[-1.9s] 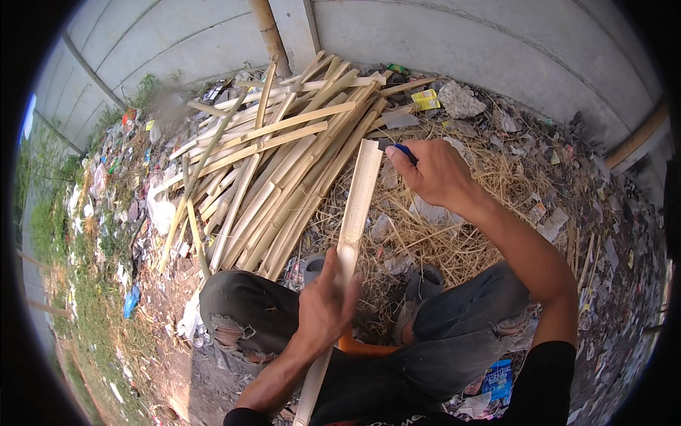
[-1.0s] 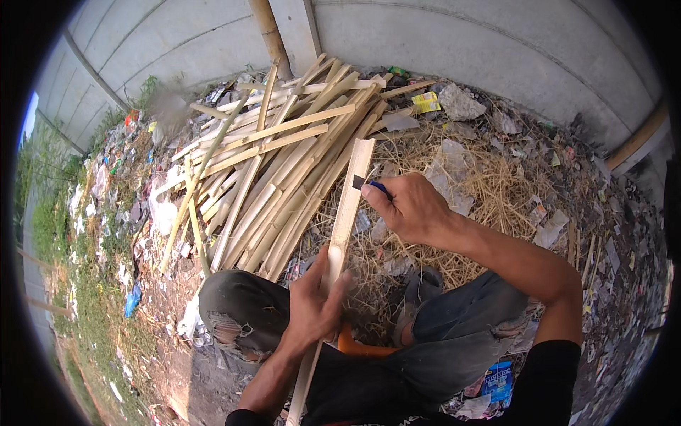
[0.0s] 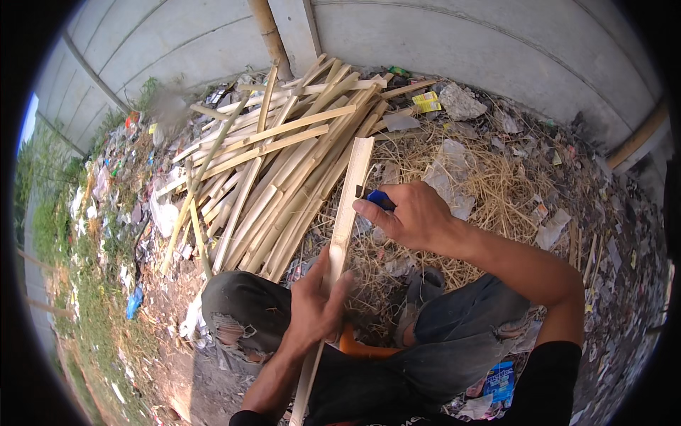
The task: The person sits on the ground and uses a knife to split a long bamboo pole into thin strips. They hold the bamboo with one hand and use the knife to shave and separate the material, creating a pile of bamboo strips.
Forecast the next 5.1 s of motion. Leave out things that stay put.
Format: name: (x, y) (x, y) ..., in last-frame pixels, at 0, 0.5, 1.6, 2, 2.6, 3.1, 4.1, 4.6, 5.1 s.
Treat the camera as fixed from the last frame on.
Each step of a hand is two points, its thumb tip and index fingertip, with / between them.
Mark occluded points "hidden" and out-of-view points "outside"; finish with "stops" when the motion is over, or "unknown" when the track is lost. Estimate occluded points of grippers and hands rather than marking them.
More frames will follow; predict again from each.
blue utility knife: (379, 198) (381, 193) (380, 187) (367, 210) (371, 210) (373, 215) (401, 162) (373, 205) (367, 220)
right hand: (358, 207)/(391, 218) (357, 207)/(393, 214) (366, 192)/(388, 203) (355, 214)/(380, 222) (353, 218)/(386, 230) (352, 233)/(381, 241) (392, 171)/(409, 185) (368, 198)/(390, 209) (349, 228)/(378, 234)

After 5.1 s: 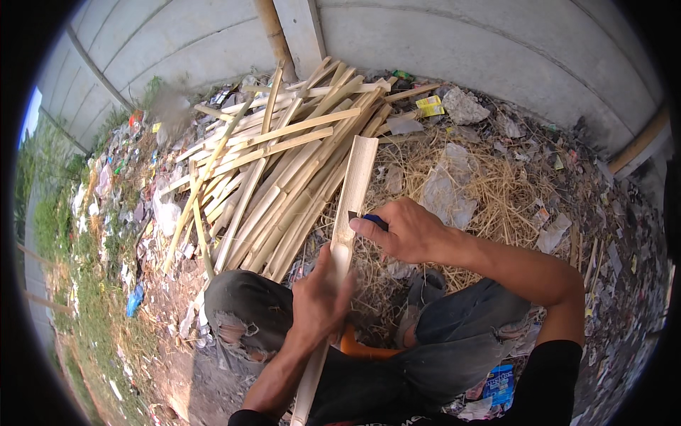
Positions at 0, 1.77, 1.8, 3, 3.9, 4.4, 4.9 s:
blue utility knife: (373, 220) (388, 193) (385, 198) (394, 168) (375, 225) (363, 220) (419, 132)
left hand: (353, 275)/(324, 243) (351, 276)/(335, 248) (352, 275)/(335, 247) (355, 272)/(332, 243) (349, 275)/(344, 247) (337, 274)/(345, 255) (348, 280)/(349, 256)
right hand: (356, 228)/(383, 235) (377, 212)/(394, 206) (376, 217)/(393, 209) (408, 168)/(414, 164) (391, 221)/(394, 211) (386, 206)/(393, 201) (428, 145)/(435, 150)

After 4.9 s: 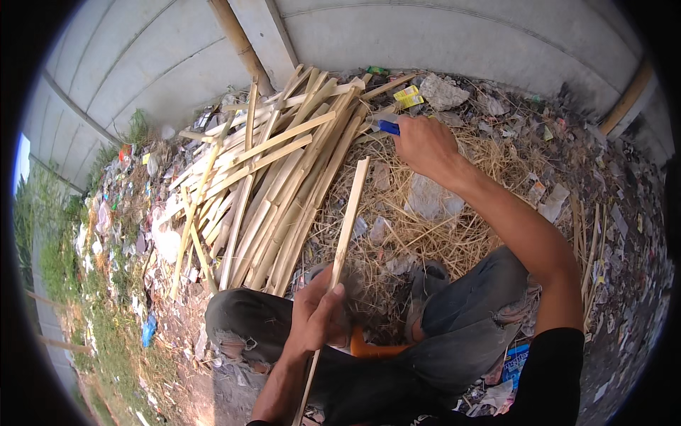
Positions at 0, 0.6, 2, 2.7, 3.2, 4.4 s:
blue utility knife: (389, 127) (395, 146) (346, 236) (358, 206) (365, 186) (366, 183)
left hand: (337, 285)/(337, 262) (345, 288)/(342, 264) (327, 282)/(334, 261) (337, 289)/(339, 264) (342, 286)/(333, 261) (349, 283)/(314, 257)
right hand: (400, 139)/(408, 142) (368, 160)/(395, 172) (343, 235)/(373, 228) (411, 122)/(421, 144) (355, 211)/(384, 208) (354, 201)/(386, 197)

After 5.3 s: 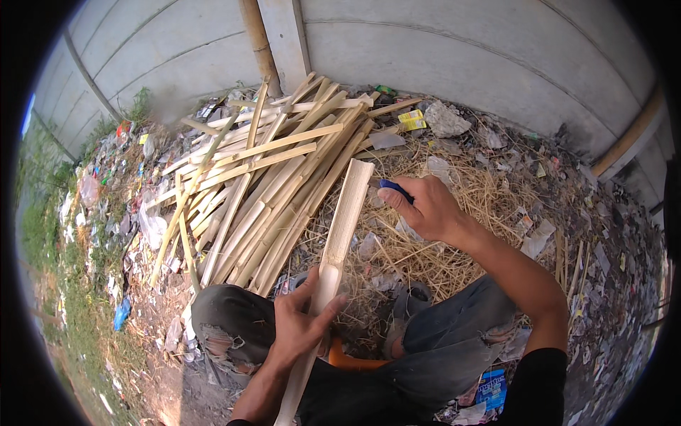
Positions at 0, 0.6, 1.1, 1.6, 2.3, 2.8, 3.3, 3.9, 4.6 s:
blue utility knife: (394, 187) (371, 189) (362, 230) (368, 196) (365, 224) (388, 191) (348, 255) (418, 147) (373, 213)
left hand: (340, 300)/(323, 279) (329, 302)/(324, 279) (331, 300)/(327, 275) (333, 296)/(326, 275) (336, 297)/(327, 272) (330, 303)/(334, 276) (319, 295)/(330, 276) (332, 306)/(342, 283) (341, 295)/(327, 263)
right hand: (380, 198)/(400, 204) (359, 209)/(381, 210) (357, 228)/(382, 229) (359, 209)/(383, 213) (356, 230)/(383, 225) (372, 206)/(397, 212) (341, 257)/(369, 248) (400, 155)/(412, 169) (370, 221)/(382, 221)

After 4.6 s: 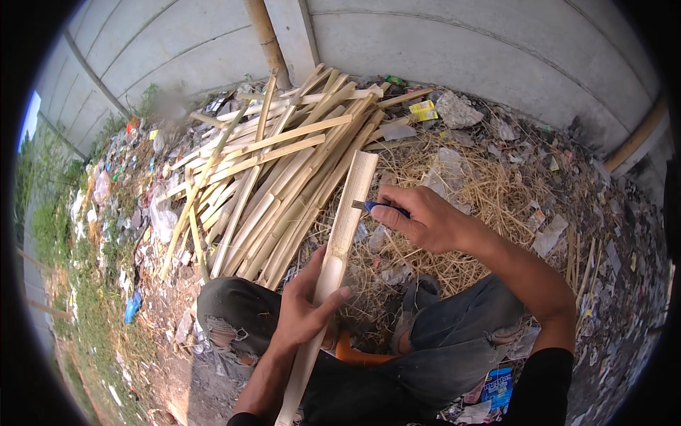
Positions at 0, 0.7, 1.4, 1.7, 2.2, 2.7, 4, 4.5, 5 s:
wide split bamboo slat: (331, 275) (319, 279) (316, 281) (311, 281) (311, 281) (309, 284) (314, 290) (318, 287) (321, 287)
blue utility knife: (379, 207) (352, 266) (349, 274) (343, 270) (340, 268) (338, 263) (348, 259) (346, 272) (351, 249)
left hand: (346, 290)/(333, 257) (338, 283)/(321, 243) (341, 281)/(329, 255) (339, 275)/(322, 262) (333, 274)/(325, 268) (336, 270)/(321, 269) (335, 289)/(327, 274) stops
right hand: (375, 215)/(388, 215) (344, 283)/(365, 279) (346, 279)/(377, 291) (336, 276)/(368, 292) (337, 278)/(355, 286) (334, 267)/(351, 271) (340, 267)/(369, 260) (335, 281)/(366, 266) (340, 267)/(369, 255)

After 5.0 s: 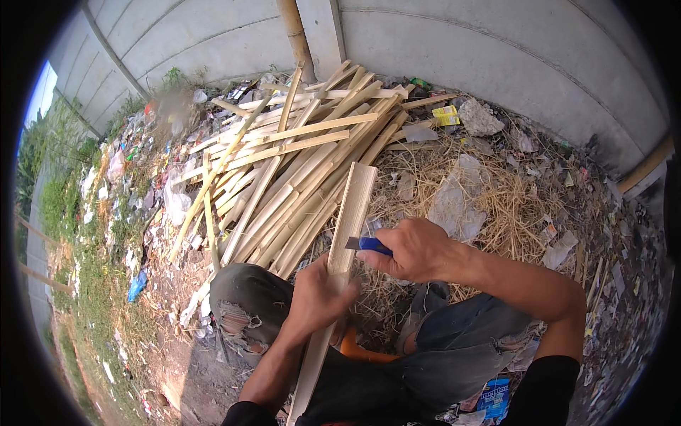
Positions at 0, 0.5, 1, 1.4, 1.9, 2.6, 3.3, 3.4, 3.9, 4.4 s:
wide split bamboo slat: (337, 281) (337, 285) (342, 286) (344, 287) (345, 277) (333, 255) (338, 259) (336, 253) (338, 261) (349, 278)
blue utility knife: (371, 245) (403, 176) (375, 239) (405, 185) (381, 201) (362, 263) (370, 240) (371, 223) (492, 151) (393, 220)
left hand: (356, 283)/(346, 264) (355, 292)/(348, 272) (362, 297)/(355, 280) (366, 292)/(350, 254) (370, 288)/(343, 235) (343, 277)/(329, 234) (349, 277)/(324, 233) (346, 268)/(320, 221) (351, 285)/(323, 235) (367, 299)/(338, 246)
right hand: (360, 262)/(387, 253) (393, 186)/(417, 198) (353, 264)/(375, 255) (380, 192)/(397, 214) (363, 209)/(384, 226) (357, 273)/(376, 259) (363, 251)/(391, 241) (364, 236)/(392, 225) (468, 157)/(478, 174) (372, 237)/(395, 241)

